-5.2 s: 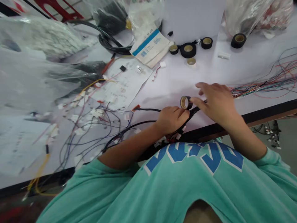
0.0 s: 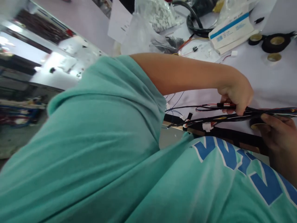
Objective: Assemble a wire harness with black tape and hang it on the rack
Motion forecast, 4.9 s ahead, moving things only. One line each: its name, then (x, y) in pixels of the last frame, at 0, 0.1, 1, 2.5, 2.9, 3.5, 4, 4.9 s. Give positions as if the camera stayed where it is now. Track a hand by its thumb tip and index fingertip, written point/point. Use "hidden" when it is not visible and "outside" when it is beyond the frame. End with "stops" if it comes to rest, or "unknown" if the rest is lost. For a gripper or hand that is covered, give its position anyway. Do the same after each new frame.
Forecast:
black tape roll: (258, 124) (255, 124) (272, 83) (283, 80) (280, 83) (282, 85) (287, 85) (286, 89)
multicolored wire harness with black branches: (253, 113) (250, 113) (265, 72) (277, 72) (275, 73) (279, 75) (281, 76) (277, 79)
left hand: (241, 117)/(236, 116) (240, 116)/(236, 114) (243, 89)/(243, 80) (256, 82)/(260, 81) (254, 82)/(258, 83) (251, 86)/(258, 82) (248, 82)/(253, 84) (261, 89)/(273, 86)
right hand: (258, 117)/(267, 119) (255, 116)/(263, 120) (272, 71)/(284, 73) (286, 74)/(280, 71) (279, 76)/(276, 73) (281, 77)/(277, 74) (283, 79)/(279, 77) (277, 78)/(289, 81)

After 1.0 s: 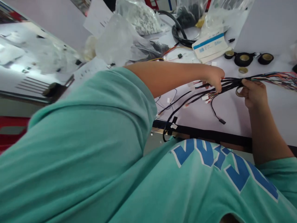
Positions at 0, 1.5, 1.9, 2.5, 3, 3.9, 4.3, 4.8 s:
black tape roll: (241, 91) (247, 90) (246, 91) (247, 93) (250, 94) (250, 97) (248, 96) (242, 104)
multicolored wire harness with black branches: (236, 82) (243, 83) (242, 84) (244, 85) (246, 87) (243, 88) (244, 88) (240, 93)
left hand: (220, 96)/(220, 88) (229, 90)/(232, 89) (227, 90)/(231, 91) (226, 93)/(231, 91) (223, 90)/(227, 91) (233, 96)/(241, 94) (245, 90)/(239, 89) (238, 97)/(235, 96)
right hand: (240, 81)/(248, 84) (248, 86)/(245, 83) (244, 86)/(243, 83) (245, 87)/(243, 85) (247, 89)/(245, 87) (243, 87)/(251, 91) (242, 87)/(248, 92) (240, 99)/(240, 104)

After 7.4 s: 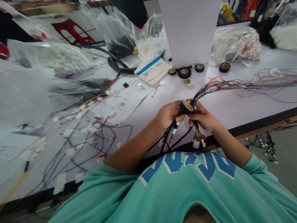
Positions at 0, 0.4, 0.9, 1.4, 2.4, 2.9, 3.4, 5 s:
black tape roll: (186, 107) (191, 116) (184, 121) (183, 114) (179, 97) (187, 120) (182, 105) hidden
multicolored wire harness with black branches: (193, 103) (193, 105) (190, 107) (190, 107) (190, 103) (190, 107) (188, 109) (188, 104)
left hand: (184, 102)/(188, 104) (194, 108)/(187, 114) (189, 113)/(184, 116) (184, 112)/(185, 106) (187, 102)/(186, 105) (188, 114)/(186, 110) (179, 113)/(181, 111) (184, 109)/(187, 104)
right hand: (189, 118)/(185, 102) (189, 121)/(185, 101) (186, 119)/(184, 105) (186, 118)/(184, 104) (187, 109)/(188, 104) (188, 115)/(183, 104) (188, 119)/(182, 114) (187, 104)/(188, 101)

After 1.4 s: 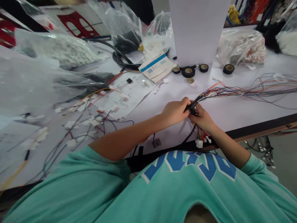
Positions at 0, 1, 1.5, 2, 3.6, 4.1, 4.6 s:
black tape roll: (185, 112) (183, 96) (189, 119) (184, 104) hidden hidden hidden
left hand: (186, 111)/(187, 105) (190, 101)/(189, 104) (191, 113)/(189, 108) (181, 112)/(183, 110) (187, 108)/(190, 103) (186, 110)/(187, 101) unknown
right hand: (188, 117)/(186, 103) (190, 108)/(191, 103) (191, 114)/(186, 103) (190, 118)/(184, 113) (189, 103)/(191, 100) (185, 109)/(187, 105) (185, 112)/(186, 110)

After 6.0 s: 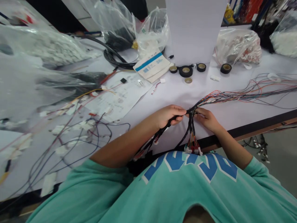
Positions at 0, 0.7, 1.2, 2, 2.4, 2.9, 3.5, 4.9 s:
black tape roll: (186, 112) (186, 103) (191, 115) (184, 124) (184, 115) (184, 104) (185, 119) (183, 106)
left hand: (188, 113)/(187, 116) (189, 113)/(188, 109) (189, 106)/(189, 109) (188, 115)/(183, 118) (183, 115)/(185, 112) (185, 114)/(183, 102) (190, 127)/(186, 115) (182, 116)/(183, 114)
right hand: (194, 115)/(189, 114) (198, 111)/(194, 108) (190, 118)/(194, 112) (184, 124)/(186, 119) (185, 120)/(185, 115) (187, 119)/(187, 108) (190, 115)/(190, 111) (190, 115)/(191, 113)

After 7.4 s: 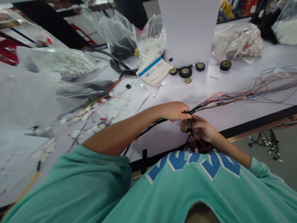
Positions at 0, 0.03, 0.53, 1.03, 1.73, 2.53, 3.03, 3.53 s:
black tape roll: (186, 126) (186, 126) (182, 124) hidden hidden hidden (189, 108) (185, 108)
left hand: (190, 118)/(182, 119) (190, 118)/(182, 119) (185, 119)/(183, 119) (183, 116)/(182, 115) (184, 116)/(184, 112) (187, 113)/(191, 112) (190, 115)/(191, 115) (184, 116)/(184, 104)
right hand: (188, 127)/(187, 122) (189, 125)/(188, 122) (182, 123)/(185, 120) (185, 125)/(188, 119) (180, 107)/(182, 103) (195, 116)/(193, 114) (192, 112)/(187, 111) (192, 112)/(193, 112)

